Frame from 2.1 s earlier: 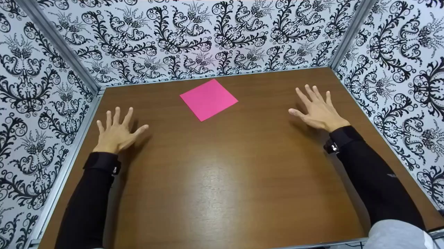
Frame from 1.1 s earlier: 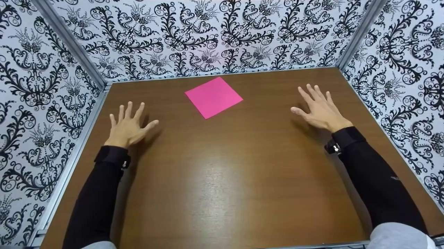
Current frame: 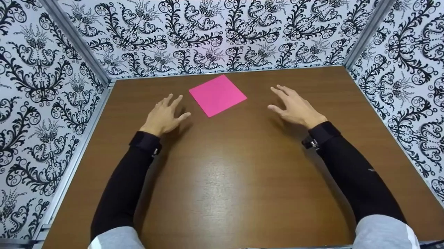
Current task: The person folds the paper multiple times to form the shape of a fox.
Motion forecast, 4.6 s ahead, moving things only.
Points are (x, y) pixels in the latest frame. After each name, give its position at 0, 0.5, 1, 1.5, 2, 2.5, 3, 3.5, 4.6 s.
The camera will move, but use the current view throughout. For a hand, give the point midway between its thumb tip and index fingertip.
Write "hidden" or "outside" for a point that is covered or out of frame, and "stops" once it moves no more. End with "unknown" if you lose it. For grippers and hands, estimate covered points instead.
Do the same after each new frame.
pink square paper: (218, 95) (218, 95) (218, 94) (219, 97) (222, 103) (224, 109) (226, 113) (228, 117) (229, 127)
left hand: (187, 106) (204, 105) (209, 104) (210, 108) (212, 116) (213, 125) (217, 127) (220, 130) (223, 132)
right hand: (271, 99) (258, 100) (251, 102) (251, 104) (249, 108) (247, 112) (245, 118) (243, 125) (245, 136)

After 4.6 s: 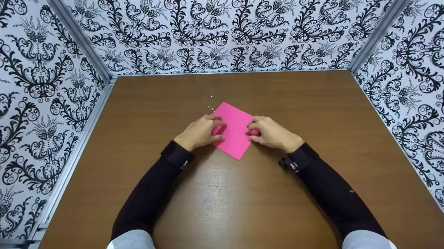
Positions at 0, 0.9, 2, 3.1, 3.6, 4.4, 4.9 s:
left hand: (226, 134) (226, 134) (226, 134) (213, 109) (213, 110) (215, 106) (215, 105)

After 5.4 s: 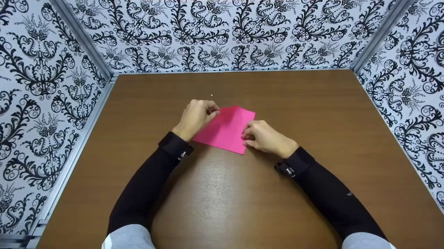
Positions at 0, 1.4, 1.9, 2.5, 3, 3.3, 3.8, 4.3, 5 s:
pink square paper: (227, 128) (237, 129) stops
left hand: (220, 114) (234, 139) (235, 145) (236, 148) (235, 148) (235, 149) (234, 149) (236, 152) (237, 154)

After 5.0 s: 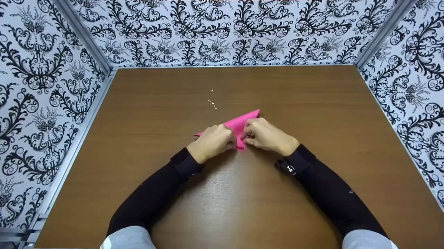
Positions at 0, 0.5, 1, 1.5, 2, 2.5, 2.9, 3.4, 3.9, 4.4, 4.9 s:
right hand: (244, 143) (244, 144) (243, 145) (243, 145) (243, 145) (243, 145) (243, 145) (243, 132) (232, 128) (229, 127) (229, 126)

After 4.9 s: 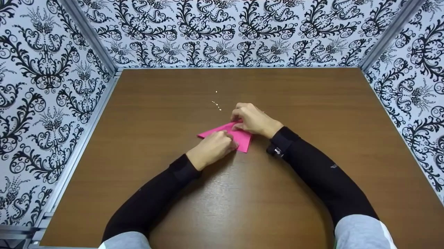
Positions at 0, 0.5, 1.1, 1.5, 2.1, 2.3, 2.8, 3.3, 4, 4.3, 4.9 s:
right hand: (233, 127) (232, 125) (232, 122) (233, 122) (239, 120) (241, 118) (250, 116) (258, 112) (266, 109) (265, 107) (250, 123)

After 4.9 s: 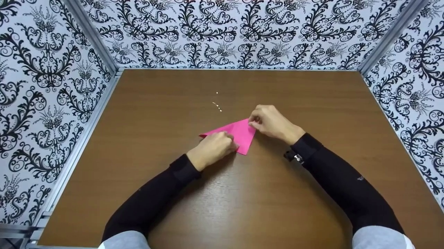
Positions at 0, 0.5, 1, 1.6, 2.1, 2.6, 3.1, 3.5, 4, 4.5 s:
left hand: (234, 152) (236, 153) (237, 153) (234, 144) (233, 133) (232, 132) (235, 131) (235, 130) (229, 132) (219, 134)
right hand: (251, 124) (246, 138) stops

